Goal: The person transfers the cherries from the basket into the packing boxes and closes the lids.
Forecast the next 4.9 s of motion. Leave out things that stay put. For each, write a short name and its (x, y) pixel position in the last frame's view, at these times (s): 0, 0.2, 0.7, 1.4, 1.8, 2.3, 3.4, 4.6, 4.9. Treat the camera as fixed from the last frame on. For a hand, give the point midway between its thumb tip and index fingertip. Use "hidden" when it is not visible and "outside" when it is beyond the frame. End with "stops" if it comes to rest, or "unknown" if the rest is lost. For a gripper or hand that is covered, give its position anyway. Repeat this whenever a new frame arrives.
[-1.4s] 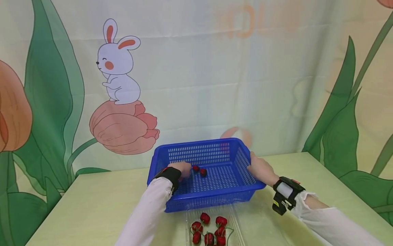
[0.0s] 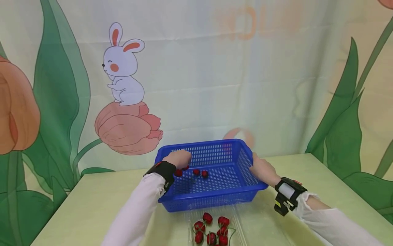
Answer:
pair of red cherries: (181, 172) (181, 167) (186, 161) (197, 159) (208, 168) (212, 180) (214, 198) (210, 226) (209, 230)
left hand: (183, 161) (183, 156) (187, 151) (196, 150) (205, 157) (208, 169) (209, 184) (209, 207) (208, 210)

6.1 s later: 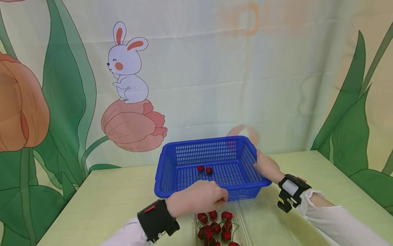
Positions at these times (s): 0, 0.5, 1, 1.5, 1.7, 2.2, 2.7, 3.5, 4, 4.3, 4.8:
left hand: (216, 194) (207, 166) (195, 147) (190, 146) (191, 148) (194, 154) (198, 164) (195, 171) (191, 172) (189, 173) (191, 169)

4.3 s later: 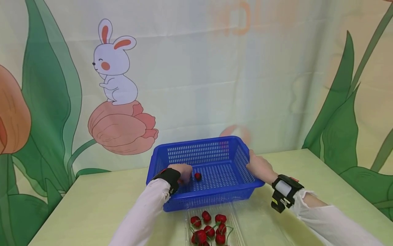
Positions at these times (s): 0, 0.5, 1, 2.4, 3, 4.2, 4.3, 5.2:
pair of red cherries: (196, 176) (194, 175) (187, 178) (188, 163) (193, 166) (207, 200) (208, 203) (214, 221)
left hand: (182, 175) (184, 171) (181, 166) (183, 150) (186, 151) (199, 180) (200, 183) (206, 202)

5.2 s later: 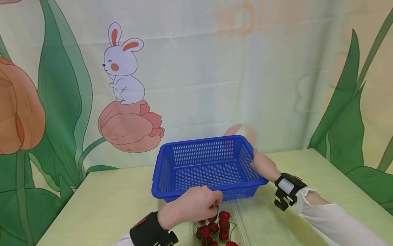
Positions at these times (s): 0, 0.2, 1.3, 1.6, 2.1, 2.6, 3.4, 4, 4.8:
blue plastic basket: (210, 169) (210, 169) (210, 169) (210, 169) (210, 169) (210, 169) (198, 172) (190, 173) (170, 175)
pair of red cherries: (218, 217) (218, 218) (221, 225) (221, 222) (217, 218) (217, 218) hidden hidden hidden
left hand: (210, 198) (211, 201) (215, 215) (214, 209) (200, 182) (199, 185) (193, 183) (197, 185) (189, 190)
right hand: (244, 152) (244, 152) (244, 153) (244, 152) (244, 152) (244, 152) (235, 153) (226, 154) (216, 167)

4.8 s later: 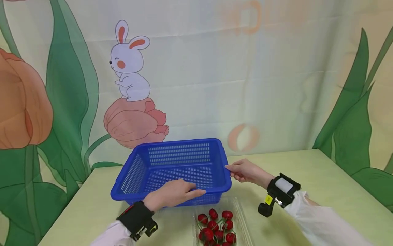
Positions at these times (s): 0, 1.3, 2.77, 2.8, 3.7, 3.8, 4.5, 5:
blue plastic basket: (174, 172) (141, 176) (127, 177) stops
clear plastic clamshell box: (219, 228) (219, 228) (220, 224) (220, 224) (223, 221) (224, 220) (224, 212) (223, 206)
left hand: (193, 188) (172, 189) (175, 186) (177, 187) (186, 198) (185, 199) (187, 201) (190, 205)
right hand: (220, 166) (232, 196) (223, 191) (222, 190) (238, 201) (236, 196) (245, 195) (240, 185)

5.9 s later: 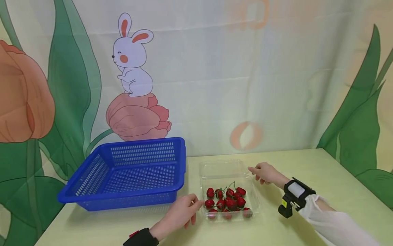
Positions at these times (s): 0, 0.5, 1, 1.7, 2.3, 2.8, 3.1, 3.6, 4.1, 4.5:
clear plastic clamshell box: (227, 199) (227, 199) (228, 198) (228, 195) (227, 190) stops
left hand: (196, 197) (196, 196) (198, 196) (198, 193) (198, 188) (196, 184) (198, 185) (202, 195) stops
right hand: (240, 167) (235, 163) (238, 156) (239, 151) (243, 158) (243, 167) (242, 172) (242, 174) stops

